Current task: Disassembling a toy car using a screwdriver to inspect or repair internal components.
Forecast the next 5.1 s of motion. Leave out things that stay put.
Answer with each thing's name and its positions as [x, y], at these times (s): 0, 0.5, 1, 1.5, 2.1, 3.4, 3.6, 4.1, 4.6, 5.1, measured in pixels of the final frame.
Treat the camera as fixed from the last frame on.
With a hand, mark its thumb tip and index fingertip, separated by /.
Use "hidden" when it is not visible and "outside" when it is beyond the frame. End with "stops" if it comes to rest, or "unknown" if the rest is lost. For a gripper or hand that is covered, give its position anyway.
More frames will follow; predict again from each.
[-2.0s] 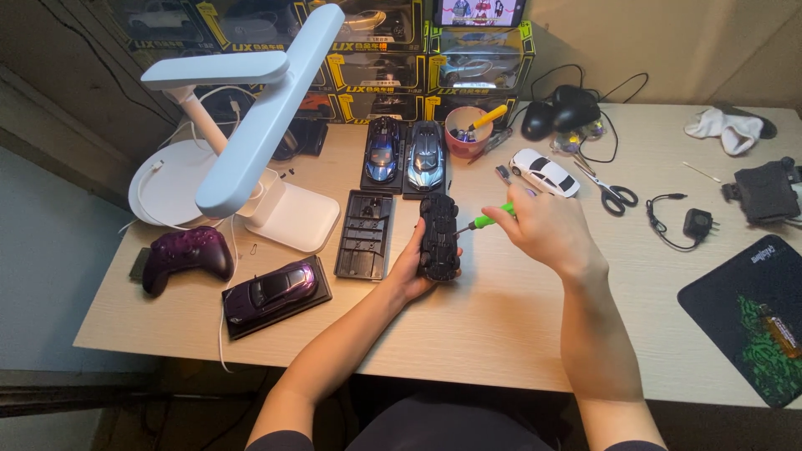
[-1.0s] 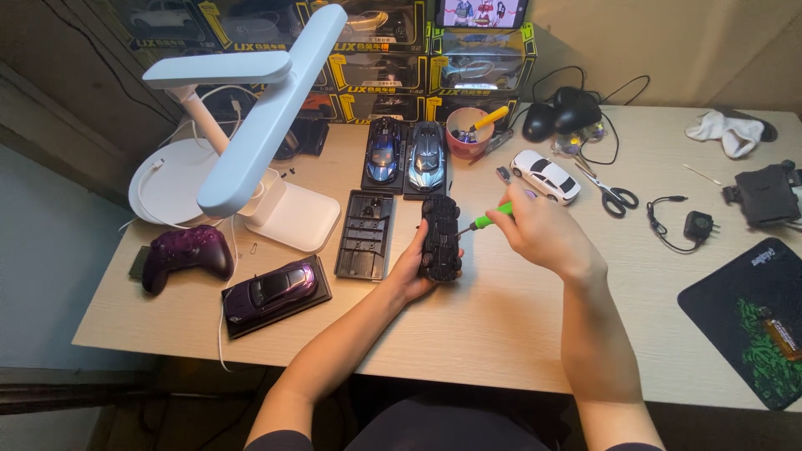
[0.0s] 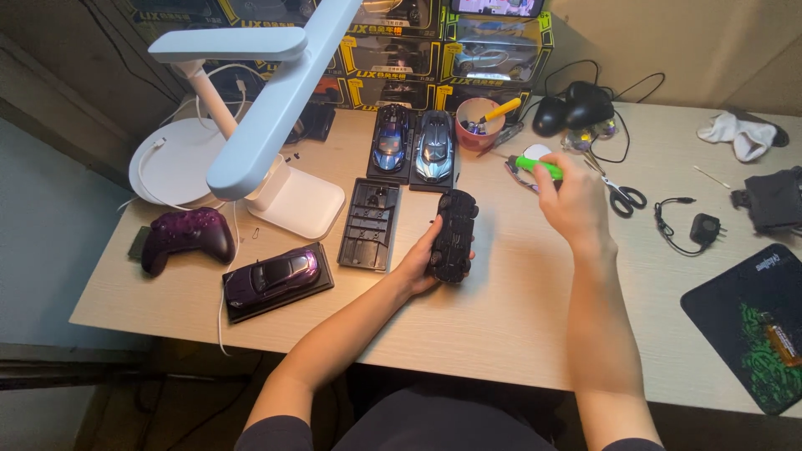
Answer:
green-handled screwdriver: [531, 167] [478, 192] [474, 202] stops
right hand: [537, 169]/[539, 167] [498, 204]/[499, 195] [356, 269]/[362, 260] [353, 266]/[359, 268] [357, 268]/[361, 268] [362, 266]/[359, 264] [362, 267]/[359, 262] [362, 265]/[359, 261] [346, 261]/[342, 252] [449, 190]/[449, 190]

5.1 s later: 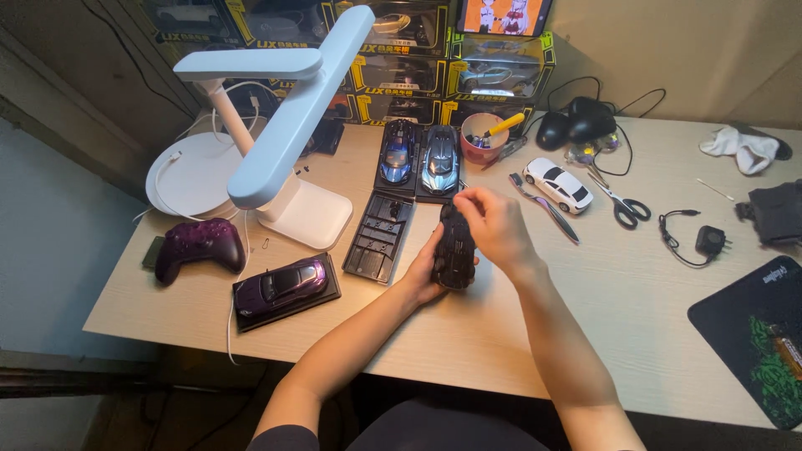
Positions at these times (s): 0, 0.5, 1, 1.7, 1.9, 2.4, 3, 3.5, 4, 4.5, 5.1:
green-handled screwdriver: [464, 187] [464, 187] [464, 187] [464, 187] [464, 187] [464, 187] [464, 187] [464, 187] [464, 187] [464, 187] [509, 199]
left hand: [442, 224]/[473, 238] [441, 224]/[470, 239] [439, 224]/[469, 237] [432, 221]/[465, 238] [432, 221]/[466, 237] [432, 222]/[466, 233] [435, 223]/[468, 238] [429, 220]/[463, 235] stops
right hand: [456, 201]/[456, 200] [471, 215]/[463, 211] [469, 218]/[461, 214] [447, 230]/[450, 229] [442, 231]/[444, 230] [439, 234]/[445, 232] [441, 234]/[450, 235] [434, 240]/[448, 241] [438, 240]/[447, 244] [516, 208]/[519, 208] [520, 214]/[521, 210]

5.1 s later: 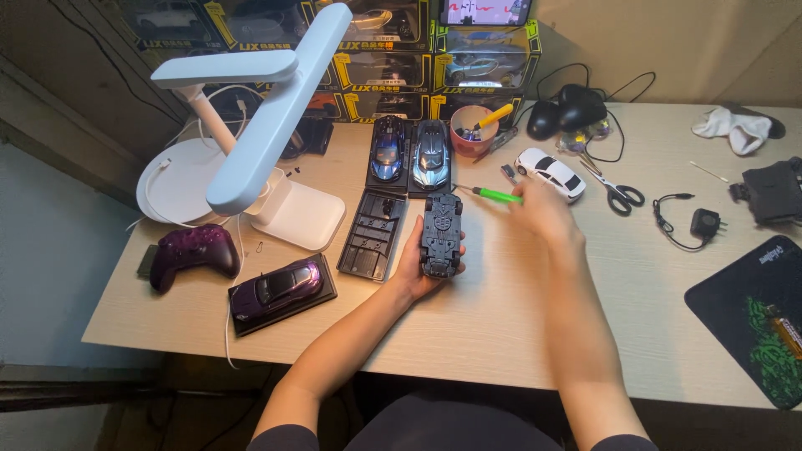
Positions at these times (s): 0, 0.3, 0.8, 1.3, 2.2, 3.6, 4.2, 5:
black toy car: [440, 236] [445, 237] [444, 238] [444, 239] [444, 239] [445, 239] [447, 241] [454, 246]
green-handled screwdriver: [487, 193] [508, 182] [457, 197] [455, 200] [453, 200] [460, 210] [464, 212] [468, 212]
left hand: [419, 215]/[456, 226] [423, 214]/[460, 228] [423, 215]/[461, 232] [423, 214]/[460, 231] [423, 215]/[461, 232] [428, 216]/[463, 234] [432, 217]/[466, 236] [440, 218]/[470, 241]
right hand: [511, 204]/[513, 200] [523, 164]/[532, 148] [462, 189]/[465, 174] [460, 191]/[464, 176] [457, 192]/[463, 178] [472, 191]/[485, 193] [475, 192]/[491, 196] [466, 193]/[478, 192]

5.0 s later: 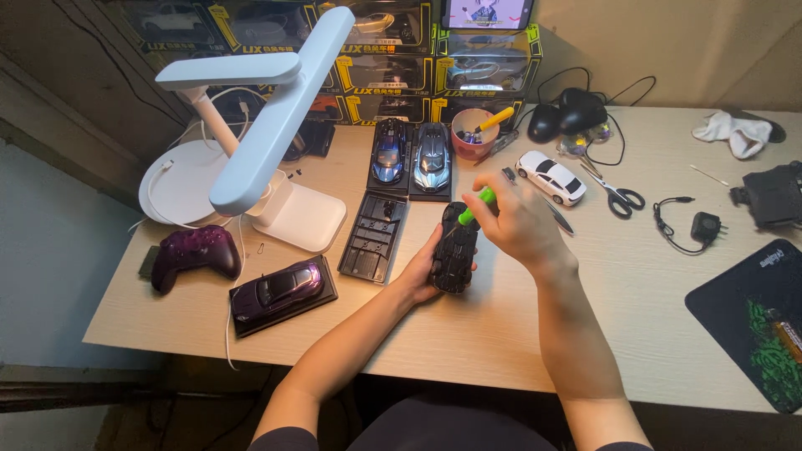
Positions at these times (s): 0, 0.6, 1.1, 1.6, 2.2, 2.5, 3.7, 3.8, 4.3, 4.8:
right hand: [467, 194]/[480, 194] [474, 201]/[496, 203] [472, 206]/[491, 201] [461, 207]/[491, 206] [461, 199]/[493, 204] [462, 204]/[489, 198] [472, 193]/[490, 200] [470, 193]/[484, 192] [464, 202]/[491, 207] [466, 198]/[491, 200]

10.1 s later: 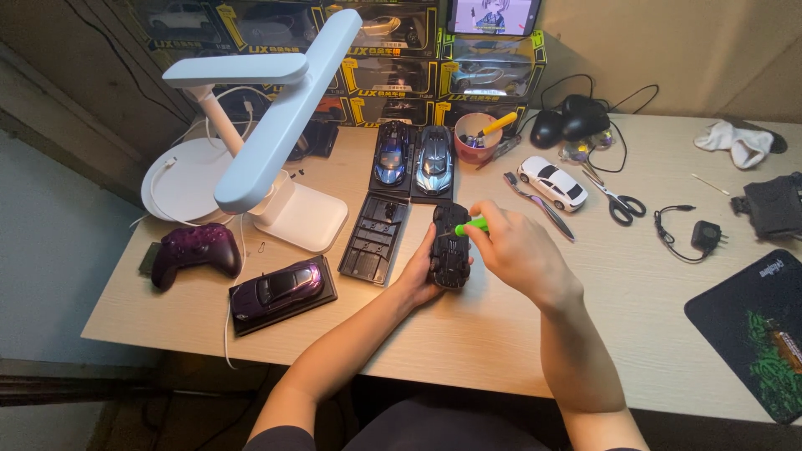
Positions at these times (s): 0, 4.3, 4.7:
black toy car: [449, 247] [472, 247] [469, 242]
green-handled screwdriver: [466, 228] [450, 257] [446, 255]
left hand: [432, 225]/[464, 239] [457, 233]/[489, 237] [450, 232]/[477, 241]
right hand: [468, 229]/[476, 217] [294, 424]/[293, 419] [430, 310]/[441, 277]

